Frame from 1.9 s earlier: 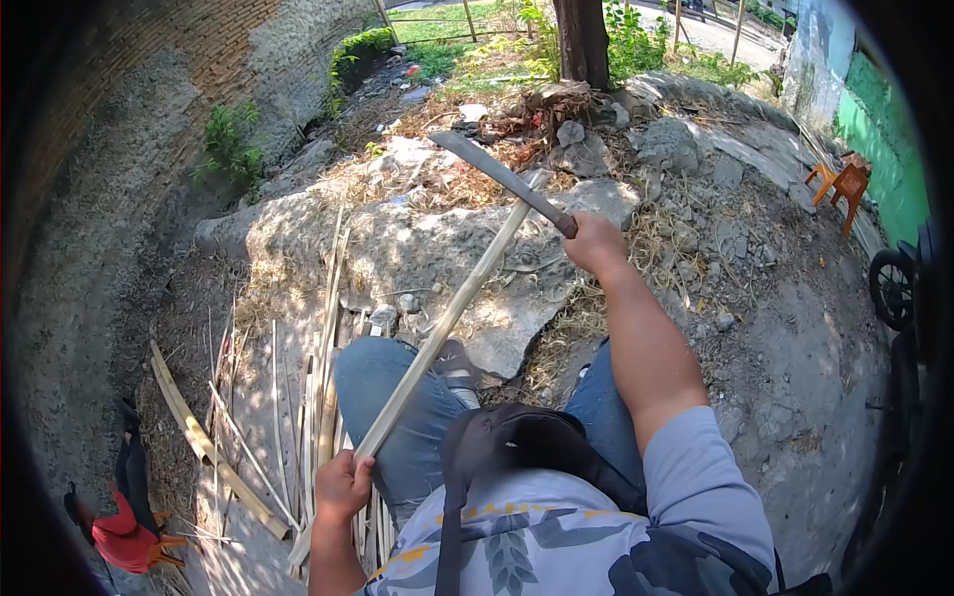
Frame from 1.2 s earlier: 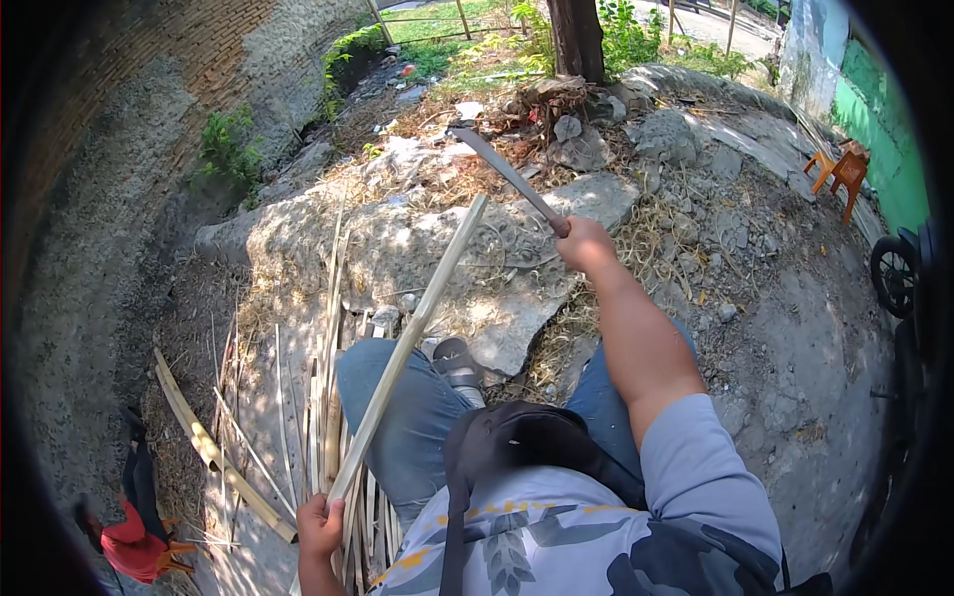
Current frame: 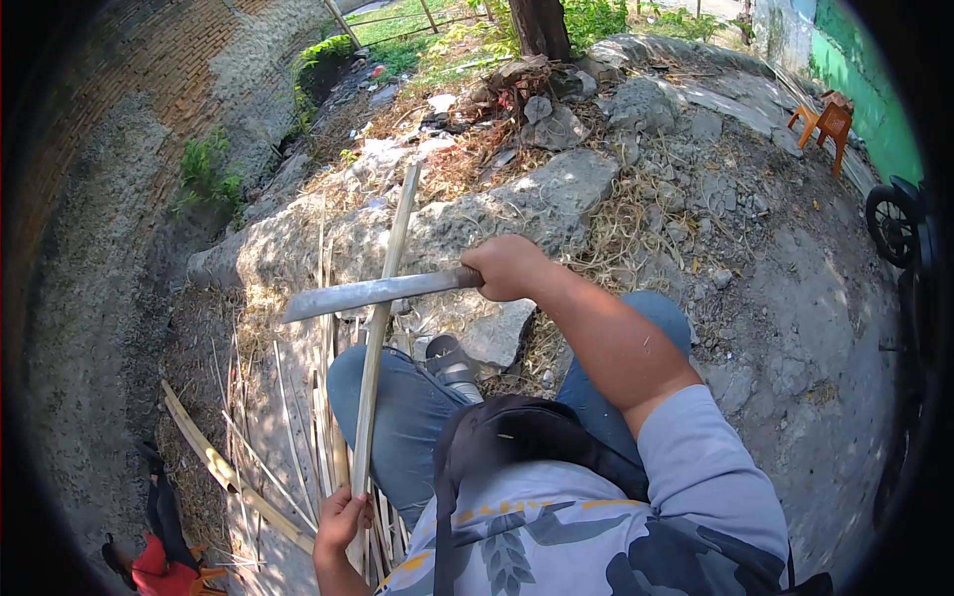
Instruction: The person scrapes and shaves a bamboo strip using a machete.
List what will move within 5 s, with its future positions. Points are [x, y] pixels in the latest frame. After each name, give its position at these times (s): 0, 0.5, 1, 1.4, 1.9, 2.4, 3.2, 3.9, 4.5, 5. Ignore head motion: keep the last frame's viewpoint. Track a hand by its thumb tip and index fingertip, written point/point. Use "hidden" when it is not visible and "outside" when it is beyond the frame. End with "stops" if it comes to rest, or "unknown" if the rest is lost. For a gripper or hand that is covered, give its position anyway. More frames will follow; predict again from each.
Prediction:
machete with brown handle: [410, 285] [457, 211] [408, 303] [424, 233] [435, 233] [415, 252] [479, 159] [416, 250] [420, 249] [403, 324]
long pale bamboo strip: [374, 343] [384, 352] [388, 348] [396, 348] [395, 356] stops
right hand: [488, 285]/[480, 275] [522, 246]/[518, 236] [481, 289]/[473, 279] [504, 256]/[497, 245] [512, 252]/[504, 244] [498, 258]/[492, 248] [509, 223]/[516, 213] [491, 269]/[487, 260] [499, 268]/[492, 258] [477, 296]/[468, 289]

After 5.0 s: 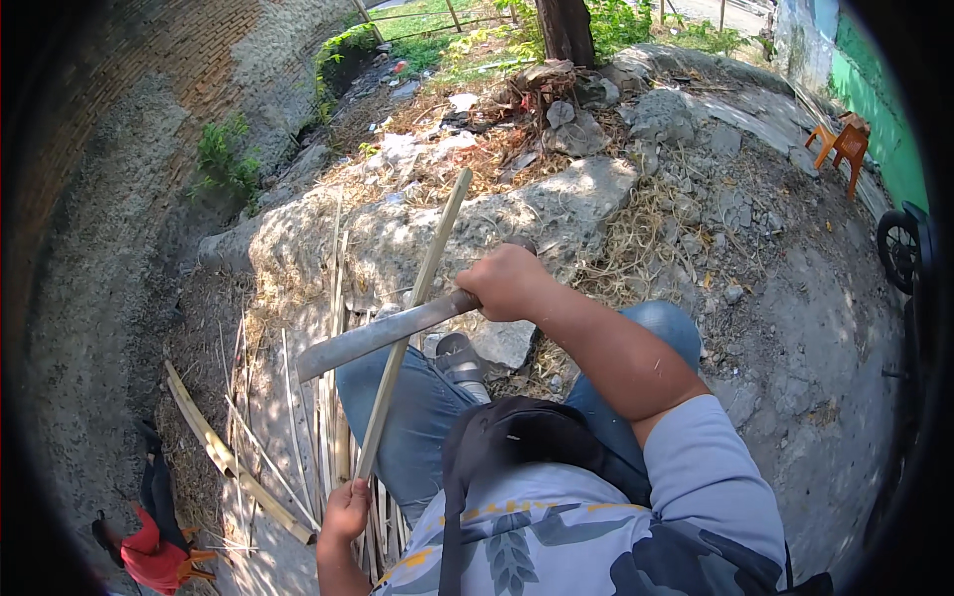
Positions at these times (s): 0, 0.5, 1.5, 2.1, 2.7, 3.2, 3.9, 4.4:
machete with brown handle: [417, 319] [431, 285] [478, 192] [585, 218] [593, 214] [580, 217] [588, 198] [596, 149]
long pale bamboo strip: [398, 350] [398, 350] [400, 349] [402, 346] [397, 325] [421, 324] [388, 289] [404, 296]
left hand: [359, 478]/[367, 502] [359, 476]/[365, 502] [358, 481]/[365, 503] [360, 479]/[370, 503] [363, 461]/[378, 481] [379, 463]/[393, 478] [370, 452]/[379, 461] [377, 440]/[385, 444]
right hand: [492, 295]/[484, 288] [505, 283]/[498, 273] [543, 236]/[540, 229] [562, 212]/[567, 217] [571, 198]/[574, 202] [560, 205]/[564, 208] [549, 214]/[553, 217] [553, 194]/[562, 203]

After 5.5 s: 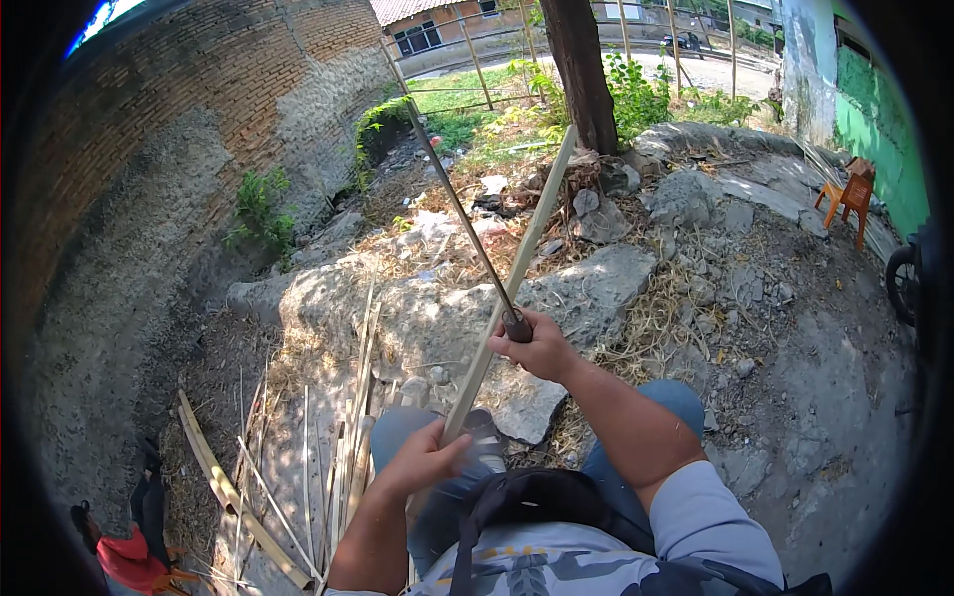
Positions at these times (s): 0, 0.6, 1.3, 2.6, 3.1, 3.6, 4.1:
machete with brown handle: [481, 253] [527, 237] [485, 253] [435, 388] [479, 279] [444, 376] [431, 402]
long pale bamboo strip: [486, 350] [488, 372] [464, 338] [436, 335] [440, 322] [451, 345] [446, 336]
left hand: [472, 440]/[465, 436] [425, 547]/[403, 541] [406, 476]/[397, 492] [411, 466]/[400, 477] [415, 467]/[402, 480] [422, 469]/[402, 483] [414, 467]/[402, 481]
right hand: [490, 344]/[497, 341] [509, 319]/[514, 321] [519, 314]/[537, 303] [504, 380]/[502, 370] [536, 322]/[546, 314] [517, 370]/[514, 362] [505, 381]/[499, 373]

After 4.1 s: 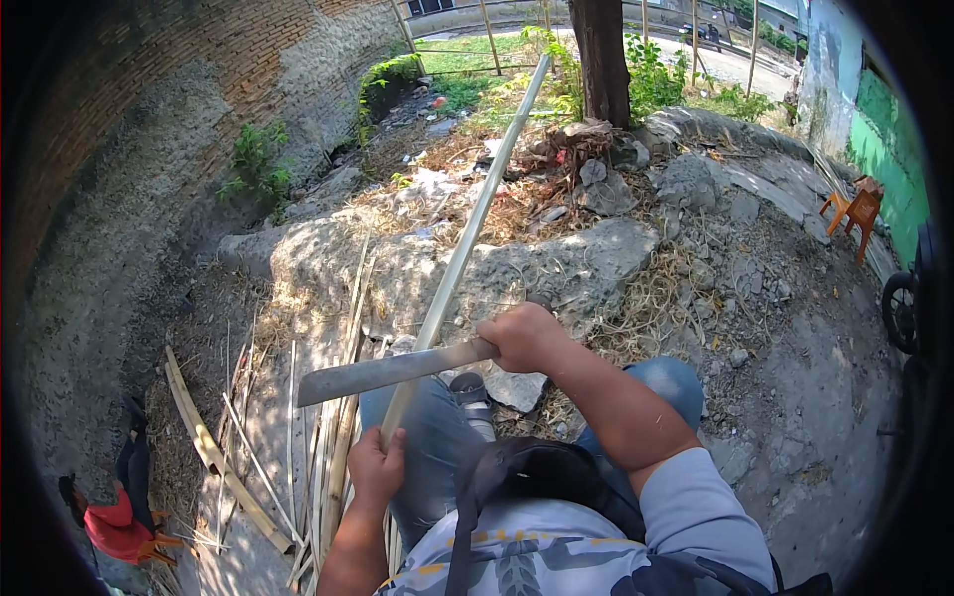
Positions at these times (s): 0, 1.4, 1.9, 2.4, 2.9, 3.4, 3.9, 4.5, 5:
machete with brown handle: [425, 362] [433, 351] [429, 353] [448, 300] [450, 293] [422, 359] [457, 297] [468, 257] [421, 373]
long pale bamboo strip: [444, 294] [446, 290] [445, 295] [452, 293] [450, 288] [443, 293] [461, 296] [466, 278] [464, 278]
left hand: [404, 430]/[390, 444] [402, 429]/[388, 446] [405, 428]/[389, 447] [402, 431]/[389, 443] [403, 429]/[390, 443] [399, 429]/[388, 442] [398, 431]/[388, 443] [383, 425]/[386, 441] [377, 423]/[380, 443]
right hand: [503, 344]/[497, 335] [513, 349]/[507, 338] [504, 357]/[499, 346] [524, 328]/[522, 316] [523, 326]/[520, 316] [497, 354]/[494, 344] [529, 319]/[530, 309] [531, 304]/[530, 294] [495, 348]/[488, 343]

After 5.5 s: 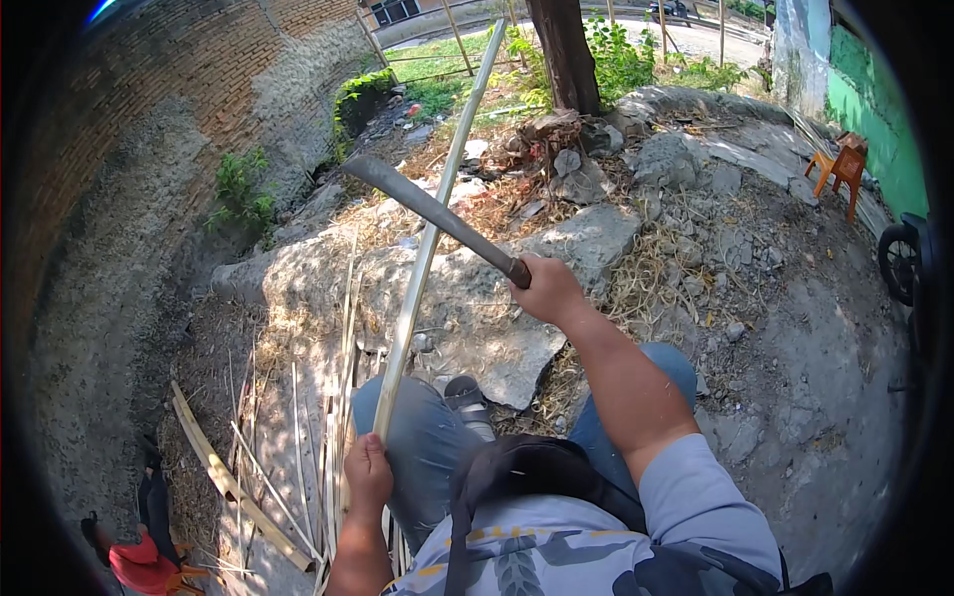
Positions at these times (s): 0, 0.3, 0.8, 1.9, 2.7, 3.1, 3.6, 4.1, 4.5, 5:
machete with brown handle: [462, 231] [407, 384] [407, 382] [453, 282] [452, 278] [416, 359] [451, 262] [459, 262] [461, 285] [415, 338]
long pale bamboo strip: [422, 265] [425, 284] [422, 300] [445, 305] [447, 298] [437, 294] [438, 288] [433, 288] [420, 277] [398, 276]
right hand: [515, 283]/[521, 274] [473, 360]/[464, 350] [475, 372]/[468, 363] [521, 309]/[521, 300] [522, 301]/[520, 291] [486, 346]/[478, 336] [520, 295]/[522, 286] [521, 278]/[530, 263] [528, 299]/[538, 283] [495, 326]/[498, 315]

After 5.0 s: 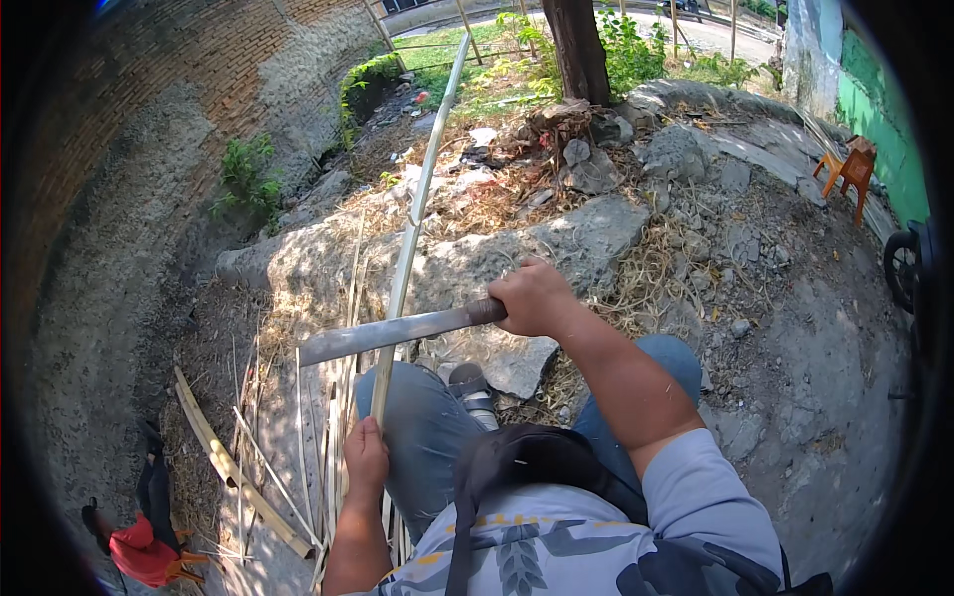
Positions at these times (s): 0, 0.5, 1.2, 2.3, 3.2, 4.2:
machete with brown handle: [422, 325] [496, 187] [440, 274] [405, 377] [438, 281] [438, 285]
long pale bamboo strip: [405, 262] [428, 281] [427, 282] [437, 287] [423, 295] [430, 311]
left hand: [368, 418]/[382, 437] [352, 464]/[362, 485] [357, 453]/[366, 466] [359, 462]/[368, 478] [345, 477]/[354, 492] [353, 484]/[359, 498]
right hand: [502, 314]/[506, 303] [535, 257]/[547, 252] [515, 294]/[520, 286] [480, 342]/[478, 334] [513, 297]/[518, 288] [513, 301]/[514, 293]

